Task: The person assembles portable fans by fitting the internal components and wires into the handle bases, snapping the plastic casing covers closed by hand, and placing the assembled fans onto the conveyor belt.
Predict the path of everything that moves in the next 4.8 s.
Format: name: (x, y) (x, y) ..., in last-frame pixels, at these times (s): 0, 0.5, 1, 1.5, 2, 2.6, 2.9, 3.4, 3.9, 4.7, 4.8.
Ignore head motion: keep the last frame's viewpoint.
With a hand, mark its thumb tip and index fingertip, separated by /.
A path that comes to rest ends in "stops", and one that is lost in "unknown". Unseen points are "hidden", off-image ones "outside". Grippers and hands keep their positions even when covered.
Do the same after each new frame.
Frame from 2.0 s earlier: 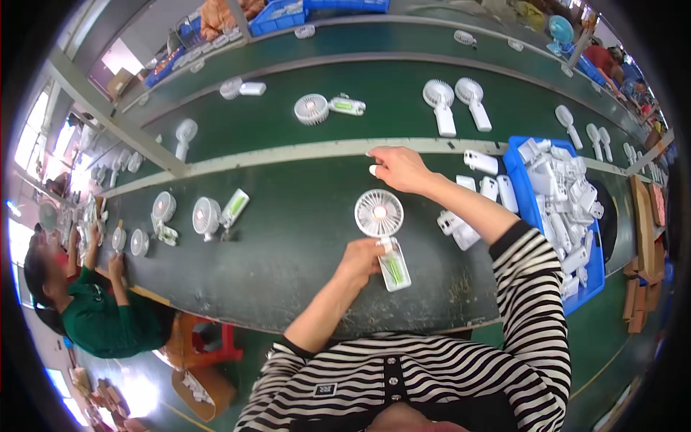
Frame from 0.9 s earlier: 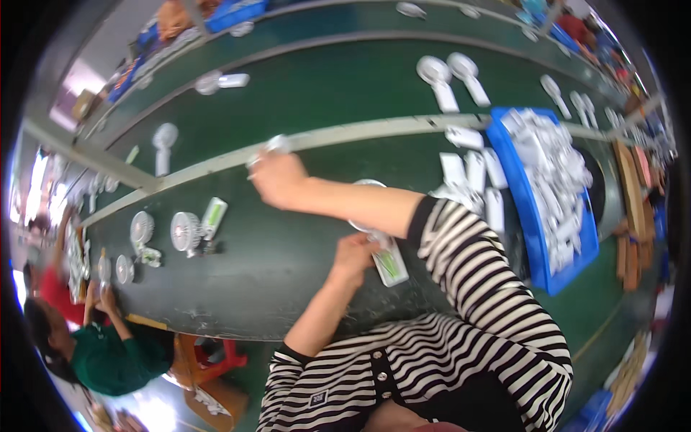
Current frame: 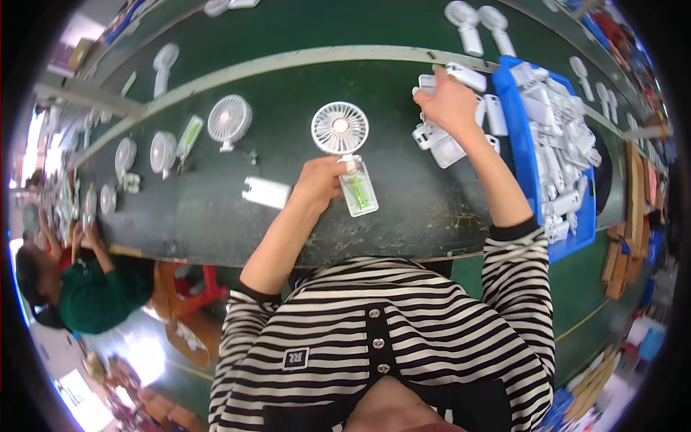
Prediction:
white portable fan: (347, 151) (345, 172) (348, 173) (349, 169) (350, 170) (349, 170) (348, 170) (353, 163) (354, 163) (394, 36) (383, 29)
white plastic handle cover: (428, 89) (400, 179) (377, 200) (361, 199) (364, 203) (369, 203) (368, 204) (375, 197) (374, 196) (408, 57) (397, 47)
left hand: (351, 162)/(356, 164) (354, 182)/(361, 182) (343, 171)/(361, 177) (339, 167)/(361, 175) (360, 180)/(369, 182) (356, 177)/(365, 178) (355, 178)/(366, 176) (365, 177)/(371, 170) (373, 188)/(375, 172) (372, 166)/(376, 159) (371, 164)/(373, 160)
right hand: (420, 92)/(436, 75) (410, 198)/(418, 168) (386, 220)/(391, 185) (371, 218)/(373, 182) (369, 220)/(373, 185) (376, 215)/(388, 197) (367, 214)/(369, 206) (364, 207)/(367, 195) (367, 207)/(369, 194) (402, 68)/(411, 62) (395, 57)/(408, 50)

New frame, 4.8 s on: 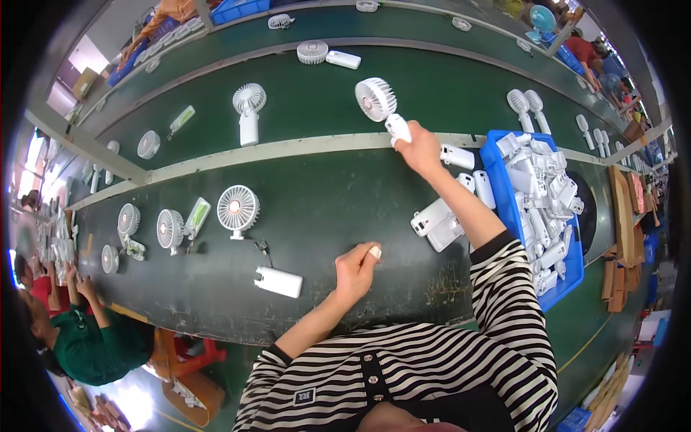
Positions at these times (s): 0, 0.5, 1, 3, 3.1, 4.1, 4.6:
white portable fan: (384, 111) (349, 200) (345, 223) (339, 240) (339, 240) (341, 244) (343, 247)
white plastic handle cover: (398, 131) (374, 231) (371, 246) (362, 262) (362, 261) (396, 240) (401, 242)
left hand: (376, 249)/(378, 246) (335, 230)/(369, 225) (352, 230)/(362, 222) (353, 278)/(356, 253) (352, 278)/(355, 252) (344, 254)/(354, 250) (352, 256)/(359, 252)
right hand: (396, 140)/(407, 132) (379, 224)/(358, 232) (369, 264)/(367, 251) (368, 288)/(371, 262) (368, 286)/(371, 260) (387, 272)/(400, 239) (368, 282)/(377, 247)

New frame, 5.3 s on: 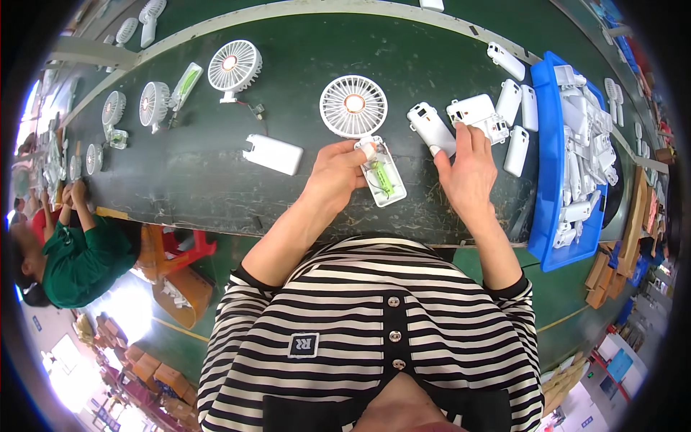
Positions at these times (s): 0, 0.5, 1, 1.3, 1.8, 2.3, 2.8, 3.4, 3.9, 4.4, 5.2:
white portable fan: (364, 133) (371, 138) (377, 135) (380, 134) (381, 133) (382, 133) (377, 133) (378, 136) (375, 132) (373, 114) outside
white plastic handle cover: (432, 130) (433, 130) (405, 172) (389, 170) (388, 170) (394, 174) (394, 176) (394, 179) (396, 173) (394, 157) outside
left hand: (371, 143)/(380, 146) (374, 148)/(382, 149) (360, 132)/(382, 140) (355, 128)/(380, 138) (362, 132)/(383, 140) (381, 139)/(389, 145) (381, 141)/(390, 145) (383, 142)/(391, 146) (389, 149)/(396, 143) (389, 141)/(396, 127) outside
right hand: (441, 152)/(458, 124) (437, 154)/(450, 125) (408, 193)/(418, 155) (394, 193)/(401, 155) (389, 192)/(399, 156) (387, 202)/(406, 162) (387, 181)/(383, 175) (390, 177)/(382, 178) (382, 177)/(386, 168) (383, 161)/(381, 155) (423, 17)/(429, 13)

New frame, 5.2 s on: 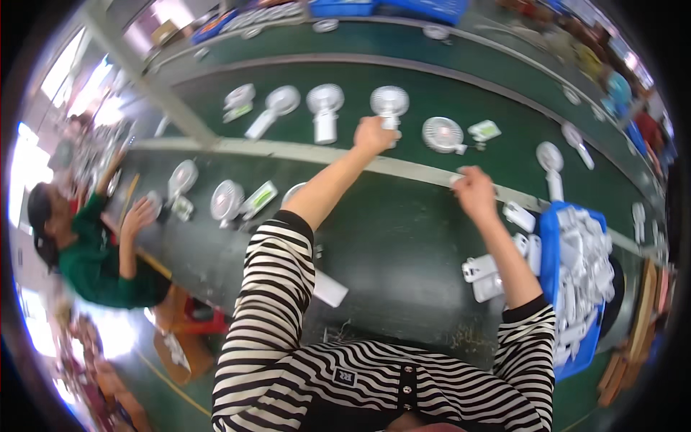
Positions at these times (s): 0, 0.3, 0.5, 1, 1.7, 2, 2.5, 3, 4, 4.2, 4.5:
white portable fan: (389, 110) (419, 116) stops
white plastic handle cover: (390, 125) (418, 134) stops
white fan with green battery: (456, 135) (456, 135) (439, 139) (425, 152) (425, 295) (447, 317) (461, 317) (446, 308) (427, 304) (429, 302) (412, 295)
white fan with green battery: (239, 102) (239, 102) (239, 102) (244, 117) (210, 202) (211, 219) stops
left hand: (388, 136)/(378, 126) (291, 130)/(292, 126) (232, 120)/(228, 122) (239, 122)/(243, 123) (193, 206)/(188, 206) (316, 281)/(306, 271) (433, 327)/(428, 304) (411, 296)/(425, 303) (420, 302)/(419, 298) (419, 298)/(418, 295) (405, 287)/(409, 290)
right hand: (452, 181)/(457, 174) (446, 133)/(457, 112) (446, 139)/(460, 116) (451, 154)/(458, 124) (451, 247)/(439, 234) (456, 272)/(449, 255) (477, 287)/(457, 269) (468, 287)/(447, 271) (437, 287)/(434, 266) (435, 284)/(432, 263) (430, 306)/(437, 282)

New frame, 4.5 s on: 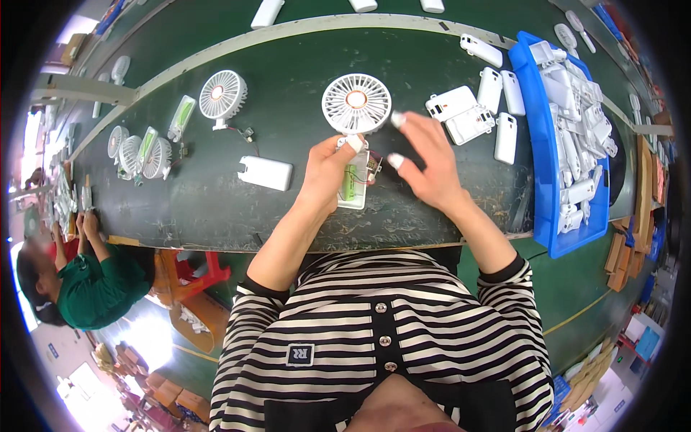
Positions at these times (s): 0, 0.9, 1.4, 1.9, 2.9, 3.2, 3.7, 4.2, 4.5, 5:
white fan with green battery: (354, 130) (366, 144) (366, 140) (369, 145) (368, 149) stops
left hand: (358, 141)/(367, 145) (360, 157)/(377, 152) (353, 145)/(372, 148) (351, 141)/(372, 143) (351, 147)/(371, 150) (353, 150)/(371, 155) (369, 172)/(375, 168) (367, 175)/(377, 169) (368, 171)/(378, 169) (370, 160)/(377, 166)
right hand: (396, 156)/(395, 121) (394, 174)/(394, 164) (390, 178)/(390, 175) (398, 161)/(392, 153) (393, 168)/(385, 160) (388, 176)/(385, 166) (387, 185)/(378, 171) (386, 188)/(382, 176) (391, 182)/(389, 175) (390, 176)/(389, 173)

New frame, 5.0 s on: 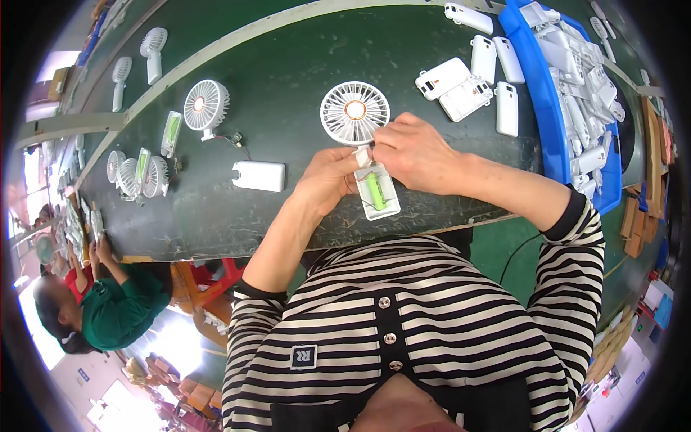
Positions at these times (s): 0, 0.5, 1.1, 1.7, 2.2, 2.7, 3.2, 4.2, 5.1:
white fan with green battery: (362, 140) (323, 102) (318, 86) (339, 107) (341, 115) (343, 121) (349, 134) (341, 142) (337, 135)
white plastic handle cover: (469, 17) (469, 17) (469, 17) (469, 17) (469, 17) (469, 17) (469, 17) (410, 67) (353, 168)
left hand: (366, 148)/(375, 153) (346, 113)/(351, 107) (342, 90)/(343, 84) (355, 115)/(361, 111) (357, 124)/(362, 120) (358, 134)/(362, 130) (359, 144)/(366, 144) (350, 149)/(359, 148) (330, 138)/(355, 138)
right hand: (389, 163)/(387, 159) (369, 140)/(367, 117) (355, 118)/(357, 104) (383, 141)/(372, 131) (388, 156)/(371, 147) (381, 192)/(362, 145) (449, 45)/(443, 30) (418, 87)/(427, 48) (371, 183)/(369, 149)

